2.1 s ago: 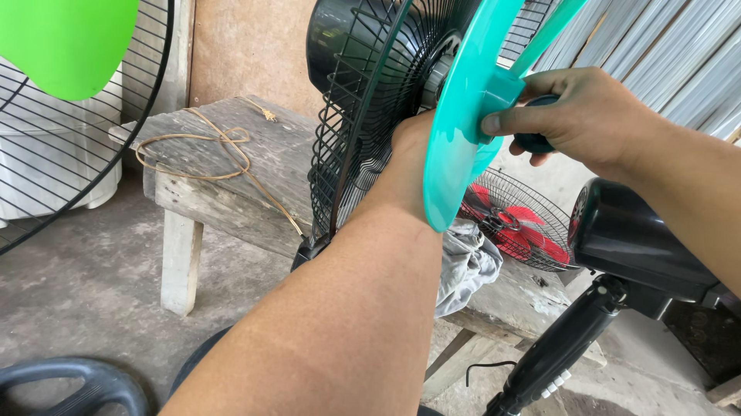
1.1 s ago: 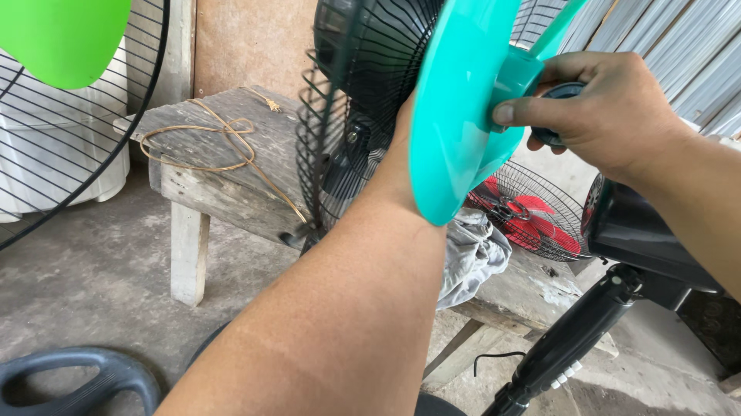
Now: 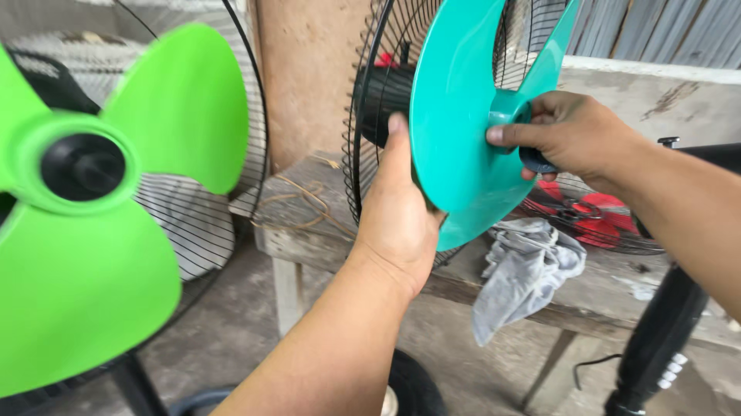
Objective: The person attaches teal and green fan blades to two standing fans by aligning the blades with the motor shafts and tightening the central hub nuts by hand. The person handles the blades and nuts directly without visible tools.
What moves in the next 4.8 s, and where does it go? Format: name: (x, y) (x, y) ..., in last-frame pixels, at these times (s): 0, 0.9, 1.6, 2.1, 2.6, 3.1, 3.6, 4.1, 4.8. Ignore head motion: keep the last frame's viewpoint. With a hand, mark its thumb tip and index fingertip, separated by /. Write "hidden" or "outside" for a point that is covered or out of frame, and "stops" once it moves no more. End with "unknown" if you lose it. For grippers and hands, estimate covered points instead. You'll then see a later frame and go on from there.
teal fan blade: (504, 121) (513, 112) (539, 98) (529, 97) (529, 102) (529, 110) (522, 102) (532, 102) (529, 112)
dark round hub nut: (537, 154) (537, 166) (577, 101) (571, 97) (571, 101) (585, 105) (566, 105) (570, 148) (570, 164)
black standing fan with wire guard and red knob: (399, 104) (494, 30) (494, 30) (494, 30) (494, 30) (494, 30) (517, 36) (490, 51) (510, 66)
left hand: (391, 121)/(451, 112) (489, 74)/(493, 2) (501, 85)/outside (529, 113)/(475, 96) (524, 117)/(475, 102) (521, 126)/(473, 105) outside outside outside
right hand: (490, 132)/(507, 133) (497, 145)/(528, 135) (537, 114)/(579, 0) (531, 109)/(544, 77) (527, 117)/(537, 94) (532, 117)/(549, 104) (525, 111)/(555, 105) (522, 119)/(528, 133) (536, 122)/(541, 141)

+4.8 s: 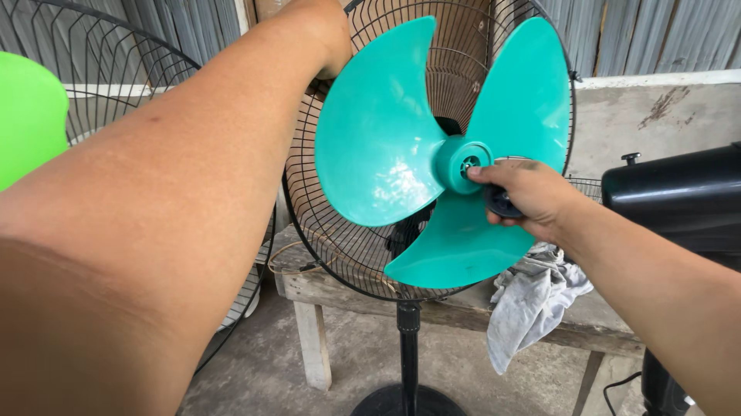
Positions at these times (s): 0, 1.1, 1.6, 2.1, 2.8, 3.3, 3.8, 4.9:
teal fan blade: (463, 165) (447, 161) (458, 166) (460, 160) (455, 167) (466, 158) (455, 144) (464, 152)
dark round hub nut: (505, 201) (509, 204) (475, 191) (478, 195) (482, 200) (487, 193) (481, 178) (501, 205)
black standing fan with wire guard and red knob: (442, 133) (427, 129) (439, 131) (405, 157) (432, 132) (433, 128) (418, 114) (426, 104)
left hand: (360, 68)/(336, 56) (292, 98)/(231, 53) (324, 191)/(313, 198) (321, 191)/(307, 194) (317, 194)/(305, 196) (332, 88)/(275, 45) outside/(319, 13) (327, 34)/(314, 34)
right hand: (472, 171)/(481, 184) (484, 144)/(490, 177) (441, 132)/(448, 162) (431, 184)/(465, 152) (437, 153)/(459, 181) (437, 152)/(459, 179) (429, 138)/(453, 167) (440, 160)/(465, 172)

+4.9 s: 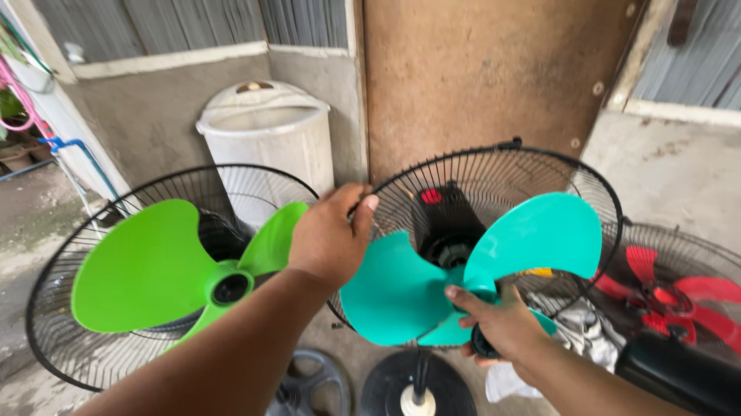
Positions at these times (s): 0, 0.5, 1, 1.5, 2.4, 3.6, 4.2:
teal fan blade: (469, 291) (464, 291) (468, 296) (460, 299) (468, 300) (458, 310) (454, 287)
dark round hub nut: (485, 341) (573, 354) (602, 251) (600, 228) hidden hidden hidden
black standing fan with wire guard and red knob: (449, 245) (453, 250) (453, 250) (453, 250) (465, 245) (480, 248) (462, 237)
left hand: (371, 203)/(366, 189) (431, 329)/(429, 329) (437, 324)/(431, 324) (449, 279)/(459, 298) (462, 269)/(481, 307) (470, 283)/(468, 322) (454, 263)/(463, 298)
right hand: (447, 291)/(480, 287) (554, 310)/(549, 307) (572, 258)/(558, 222) (586, 250)/(559, 250) (490, 189)/(490, 163) (503, 178)/(499, 171) (498, 176)/(494, 173)

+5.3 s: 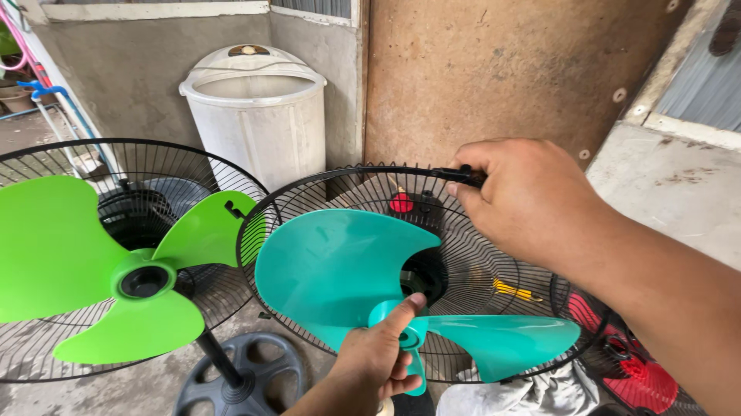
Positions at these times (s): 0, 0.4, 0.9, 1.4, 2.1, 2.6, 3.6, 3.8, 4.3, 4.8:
teal fan blade: (399, 324) (403, 317) (398, 297) (386, 300) (389, 309) (397, 303) (405, 317) (405, 309) (403, 311) (411, 316)
dark round hub nut: hidden hidden hidden hidden hidden hidden (507, 341) (450, 331) (432, 342) (443, 336)
black standing fan with wire guard and red knob: (419, 275) (415, 269) (402, 261) (405, 237) (424, 277) (396, 257) (418, 199) stops
left hand: (420, 298)/(403, 343) (413, 296)/(411, 334) (405, 290)/(414, 325) (421, 285)/(411, 300) (417, 304)/(405, 321) (390, 289)/(409, 344) (324, 352)/(307, 291) (353, 336)/(322, 258) (379, 329)/(375, 270) (384, 328)/(384, 291)
right hand: (454, 189)/(458, 185) (470, 186)/(469, 174) (474, 171)/(458, 171) (474, 172)/(457, 177) (459, 177)/(459, 171) (465, 179)/(463, 177) (451, 351)/(459, 306) (419, 335)/(443, 286) (401, 324)/(437, 291) (407, 326)/(435, 304)

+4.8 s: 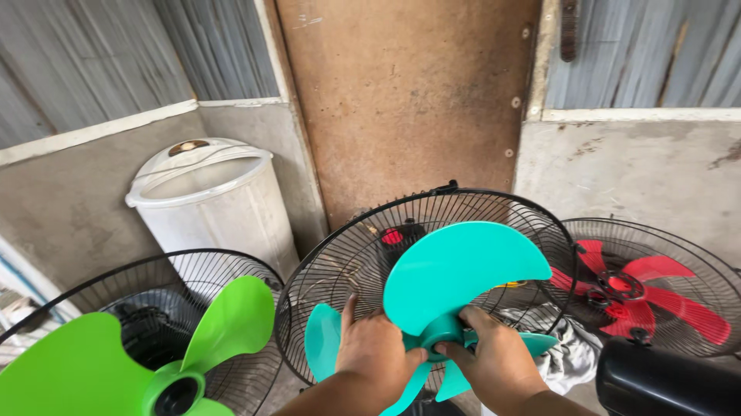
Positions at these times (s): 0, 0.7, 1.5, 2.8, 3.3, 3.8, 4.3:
teal fan blade: (440, 337) (432, 345) (440, 343) (437, 346) (455, 343) (457, 346) (453, 349)
dark round hub nut: (471, 344) (466, 342) (473, 347) (450, 382) (472, 387) (480, 390) (488, 396)
left hand: (423, 356)/(409, 324) (408, 311)/(422, 319) (478, 300)/(487, 305) (439, 307)/(457, 315) (480, 298)/(494, 306) (443, 335)/(459, 344) (423, 344)/(441, 352)
right hand: (440, 347)/(454, 320) (441, 356)/(448, 322) (450, 360)/(447, 327) (458, 306)/(421, 361) (464, 307)/(438, 365) (457, 313)/(453, 359) (458, 320)/(462, 377)

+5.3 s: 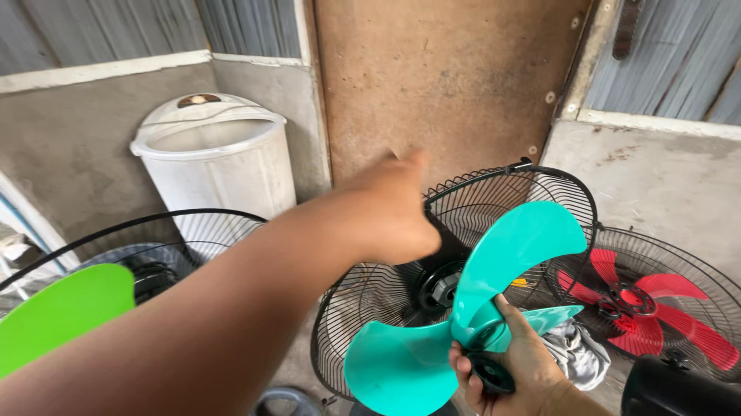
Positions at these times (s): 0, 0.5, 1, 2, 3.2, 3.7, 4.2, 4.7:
teal fan blade: (477, 329) (490, 329) (485, 393) (516, 364) (504, 353) (503, 353) (499, 351) (493, 349)
dark round hub nut: (490, 372) (506, 383) (515, 399) outside outside (534, 414) stops
black standing fan with wire guard and red knob: (440, 281) (458, 282) (454, 292) (451, 295) (449, 287) (453, 281) stops
left hand: (410, 231)/(411, 169) (429, 196)/(434, 195) (426, 217)/(432, 201) (430, 227)/(425, 194) (430, 225)/(434, 200) (430, 224)/(434, 198) (429, 224)/(433, 199) (434, 258)/(436, 199)
right hand: (497, 291)/(459, 344) (471, 322)/(494, 363) (471, 405)/(481, 407) (510, 354)/(497, 378) (527, 330)/(485, 373) (536, 325)/(479, 379) (524, 324)/(479, 377) (517, 330)/(484, 380)

